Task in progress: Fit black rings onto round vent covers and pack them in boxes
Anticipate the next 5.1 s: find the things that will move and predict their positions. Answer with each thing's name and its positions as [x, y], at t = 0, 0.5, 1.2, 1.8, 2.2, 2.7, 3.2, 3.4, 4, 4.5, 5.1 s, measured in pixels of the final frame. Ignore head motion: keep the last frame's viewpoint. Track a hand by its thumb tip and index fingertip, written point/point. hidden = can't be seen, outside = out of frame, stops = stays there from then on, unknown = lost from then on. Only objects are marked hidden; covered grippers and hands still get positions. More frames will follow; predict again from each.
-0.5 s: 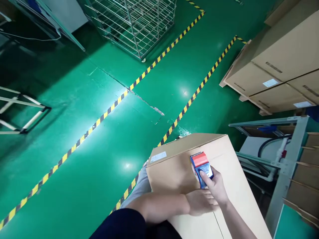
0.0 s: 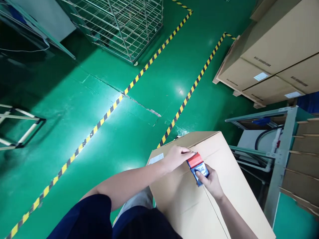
large cardboard box: [209, 196] [209, 196] [209, 196] [209, 188] [211, 197] [215, 210] [205, 208] [203, 201] [211, 204] [207, 202] [199, 188]
blue and orange tape dispenser: [198, 168] [205, 181] [208, 180] [206, 180] [206, 184] [234, 209] outside outside outside outside outside
left hand: [199, 154]/[196, 156] [187, 139]/[182, 140] [173, 135]/[172, 131] [191, 143]/[188, 144] unknown
right hand: [196, 174]/[198, 174] [199, 177]/[201, 183] [202, 184]/[205, 192] [202, 186]/[203, 193] [202, 183]/[203, 190] [207, 192]/[206, 196] unknown

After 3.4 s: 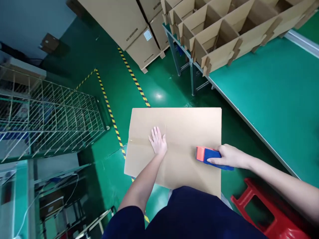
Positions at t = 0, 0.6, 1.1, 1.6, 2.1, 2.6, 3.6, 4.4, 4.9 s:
large cardboard box: [174, 147] [171, 145] [174, 146] [166, 145] [166, 145] [167, 143] [166, 141] [181, 151] [181, 151]
blue and orange tape dispenser: [213, 157] [246, 156] [232, 151] [272, 179] [228, 174] [221, 162] [218, 218] [152, 192] [133, 181]
left hand: [164, 136]/[158, 129] [202, 142]/[201, 131] [230, 166]/[223, 154] [266, 152]/[254, 156] [226, 96]/[222, 98] [220, 99]/[216, 100] [209, 132]/[210, 123] [154, 179]/[153, 174] [133, 96]/[131, 98]
right hand: [209, 160]/[219, 160] [244, 162]/[253, 160] [231, 155]/[235, 153] [274, 184]/[262, 179] [226, 169]/[221, 172] [219, 158]/[216, 164] [216, 218]/[214, 221] [146, 197]/[151, 191] unknown

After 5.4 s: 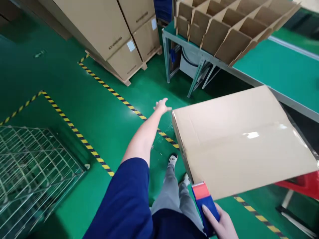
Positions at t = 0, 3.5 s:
large cardboard box: [239, 139] [220, 143]
left hand: [174, 109]/[171, 107] [208, 213]/[205, 204]
right hand: [201, 207]/[199, 207] [172, 107]/[175, 114]

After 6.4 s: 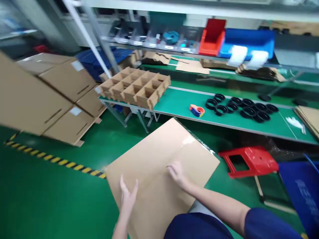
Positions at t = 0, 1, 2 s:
large cardboard box: [159, 176] [191, 145] [189, 150]
left hand: [136, 182]/[121, 177] [180, 118]/[178, 119] [174, 117]/[174, 117]
right hand: [169, 169]/[167, 170] [215, 152]/[209, 152] [192, 129]/[188, 132]

